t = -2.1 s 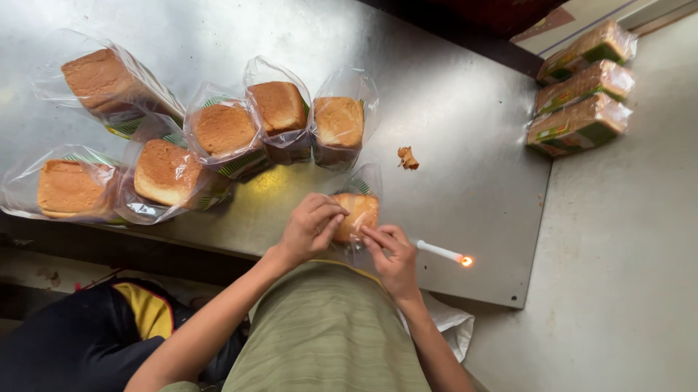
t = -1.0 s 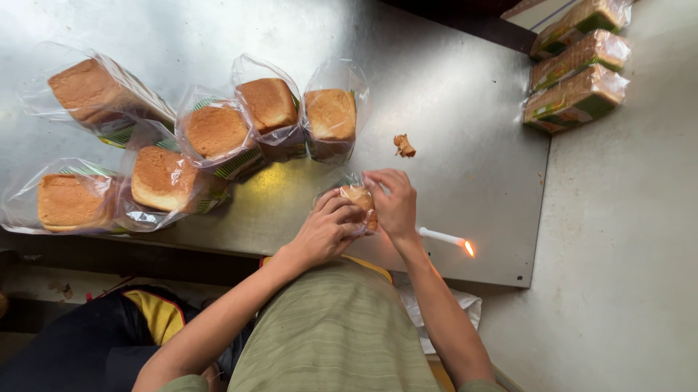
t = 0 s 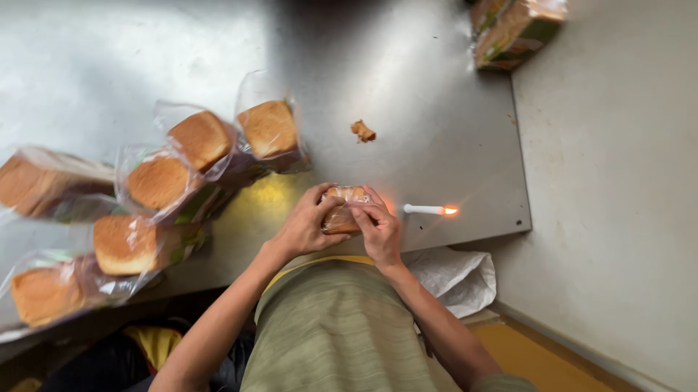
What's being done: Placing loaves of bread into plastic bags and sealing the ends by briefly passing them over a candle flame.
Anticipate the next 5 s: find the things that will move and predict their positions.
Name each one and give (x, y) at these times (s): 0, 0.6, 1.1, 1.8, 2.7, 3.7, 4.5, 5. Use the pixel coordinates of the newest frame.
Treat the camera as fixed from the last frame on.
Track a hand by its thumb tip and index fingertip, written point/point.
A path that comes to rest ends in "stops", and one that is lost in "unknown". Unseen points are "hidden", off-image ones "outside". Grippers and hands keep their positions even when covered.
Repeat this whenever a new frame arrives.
bagged bread loaf: (345, 210) (399, 239) (398, 238) (402, 243) (372, 177) (529, 69) stops
bagged bread loaf: (273, 134) (273, 134) (273, 134) (273, 134) (273, 134) (277, 137) (289, 232) (292, 223)
left hand: (347, 238)/(344, 201) (424, 250)/(425, 216) (425, 245)/(425, 212) (413, 268)/(416, 236) (373, 201)/(362, 152) (288, 168)/(285, 168) (263, 248)/(251, 239) (267, 190)/(268, 185)
right hand: (355, 211)/(351, 207) (444, 228)/(433, 230) (444, 226)/(434, 228) (423, 237)/(427, 246) (387, 201)/(384, 145) (485, 100)/(482, 98) (326, 256)/(329, 246) (334, 272)/(325, 265)

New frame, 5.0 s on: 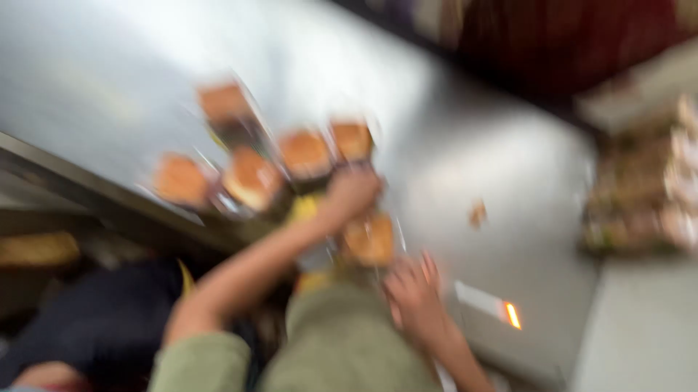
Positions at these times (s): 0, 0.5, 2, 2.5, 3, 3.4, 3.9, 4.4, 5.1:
bagged bread loaf: (366, 240) (377, 242) (383, 232) (381, 227) (382, 230) (405, 240) (448, 282) (442, 310) (441, 307)
left hand: (368, 202)/(370, 199) (394, 190)/(396, 190) (381, 258)/(386, 250) (377, 250)/(380, 244) (382, 239)/(376, 225) (405, 263)/(414, 234) (445, 298)/(462, 276) (481, 333)/(495, 314) (477, 324)/(488, 305)
right hand: (388, 299)/(385, 287) (389, 276)/(391, 263) (388, 247)/(388, 239) (379, 233)/(381, 226) (382, 243)/(381, 232) (418, 246)/(415, 239) (464, 291)/(458, 282) (493, 328)/(485, 323) (498, 322)/(487, 316)

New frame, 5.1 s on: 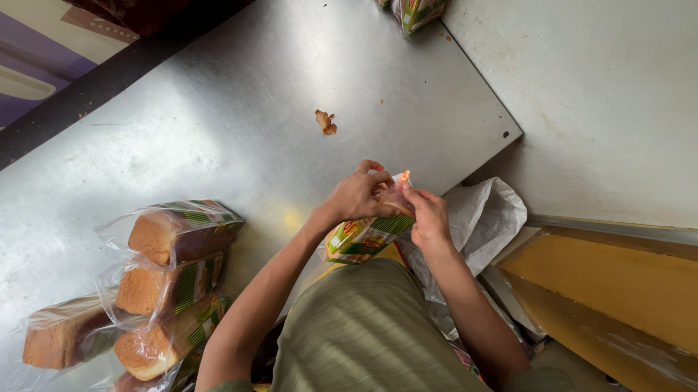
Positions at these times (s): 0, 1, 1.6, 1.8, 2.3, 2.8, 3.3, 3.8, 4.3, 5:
bagged bread loaf: (369, 225) (362, 242) (316, 181) (353, 101) (446, 29) stops
bagged bread loaf: (180, 232) (180, 232) (180, 232) (180, 232) (186, 230) (252, 228) (305, 245) (305, 238) (306, 231) (304, 228)
left hand: (392, 214)/(388, 186) (359, 266)/(362, 238) (303, 225)/(273, 198) (261, 255)/(236, 238) (198, 264)/(150, 260) (264, 275)/(270, 270) (254, 263)/(237, 242) (249, 207)/(254, 204) (243, 274)/(243, 271) (322, 281)/(297, 249)
right hand: (408, 185)/(402, 188) (371, 222)/(371, 215) (343, 191)/(315, 147) (382, 106)/(358, 63) (450, 36)/outside (313, 235)/(288, 215) (320, 282)/(316, 278) (330, 303)/(317, 294) (314, 240)/(302, 231) (311, 268)/(301, 266)

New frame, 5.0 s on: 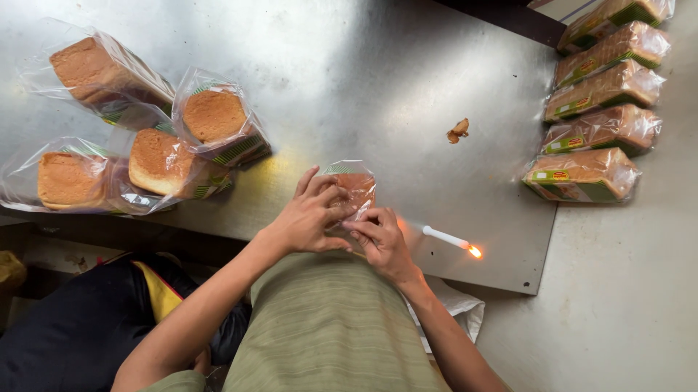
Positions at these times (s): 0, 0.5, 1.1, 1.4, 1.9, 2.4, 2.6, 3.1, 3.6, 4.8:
bagged bread loaf: (349, 197) (350, 199) (354, 192) (355, 193) (399, 247) (402, 253) (403, 253) (399, 248) (381, 248) (511, 175)
left hand: (351, 252)/(354, 210) (354, 221)/(358, 213) (352, 205)/(348, 184) (356, 229)/(361, 180) (429, 262)/(442, 235) (444, 267)/(448, 243) (445, 266)/(448, 240) (433, 270)/(439, 246) (381, 273)/(400, 252) (304, 195)/(295, 162)
right hand: (352, 234)/(346, 225) (359, 185)/(355, 176) (349, 210)/(350, 201) (368, 201)/(365, 196) (448, 258)/(439, 257) (457, 263)/(452, 260) (460, 261)/(454, 257) (444, 259)/(435, 265) (414, 245)/(415, 240) (514, 198)/(539, 156)

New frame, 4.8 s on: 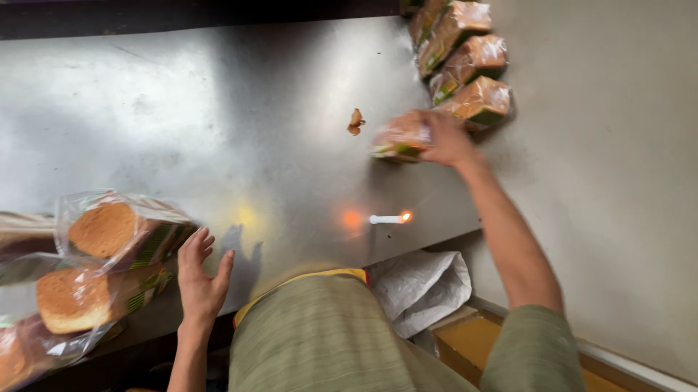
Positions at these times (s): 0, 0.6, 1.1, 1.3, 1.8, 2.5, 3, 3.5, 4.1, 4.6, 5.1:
bagged bread loaf: (409, 138) (461, 142) (459, 144) (476, 139) (486, 139) stops
bagged bread loaf: (120, 231) (114, 228) (115, 227) (113, 225) (202, 224) (261, 237) (260, 241) (260, 237) stops
left hand: (231, 254)/(206, 229) (152, 231)/(146, 230) (164, 233)/(159, 236) (158, 233)/(153, 235) (237, 249)/(235, 249) (216, 212)/(210, 213) (230, 186)/(226, 189) (207, 238)/(209, 234) (261, 273)/(261, 249) (275, 259)/(273, 249) (273, 254)/(269, 247)
right hand: (422, 157)/(420, 112) (479, 139)/(502, 109) (464, 137)/(501, 123) (477, 133)/(520, 119) (358, 199)/(357, 169) (293, 274)/(295, 272) (280, 291)/(283, 284) (280, 247)/(272, 238) (283, 273)/(259, 259) (268, 243)/(265, 235) (249, 230)/(246, 225)

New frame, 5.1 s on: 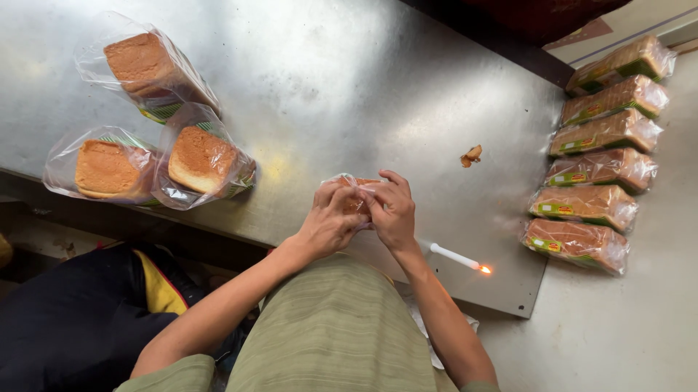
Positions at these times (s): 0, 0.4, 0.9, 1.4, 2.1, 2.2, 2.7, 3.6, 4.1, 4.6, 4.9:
bagged bread loaf: (356, 200) (364, 204) (382, 203) (437, 261) (439, 262) (438, 262) (448, 279) (552, 302) (562, 289) (574, 272) (574, 272)
bagged bread loaf: (207, 163) (207, 163) (207, 163) (207, 163) (207, 163) (207, 163) (207, 163) (207, 163) (207, 163) (208, 154) (289, 174)
left hand: (366, 225)/(366, 217) (362, 218)/(359, 210) (372, 236)/(382, 190) (443, 273)/(462, 252) (462, 278)/(469, 256) (462, 278)/(470, 257) (419, 299)/(445, 281) (468, 359)/(504, 347) (308, 213)/(311, 188) (245, 181)/(235, 170) (322, 198)/(325, 189)
right hand: (362, 193)/(360, 187) (360, 223)/(357, 208) (383, 209)/(379, 205) (460, 269)/(454, 260) (476, 270)/(466, 265) (475, 270)/(466, 265) (446, 280)/(443, 270) (570, 328)/(564, 315) (582, 283)/(586, 270) (513, 297)/(515, 278) (349, 230)/(369, 194)

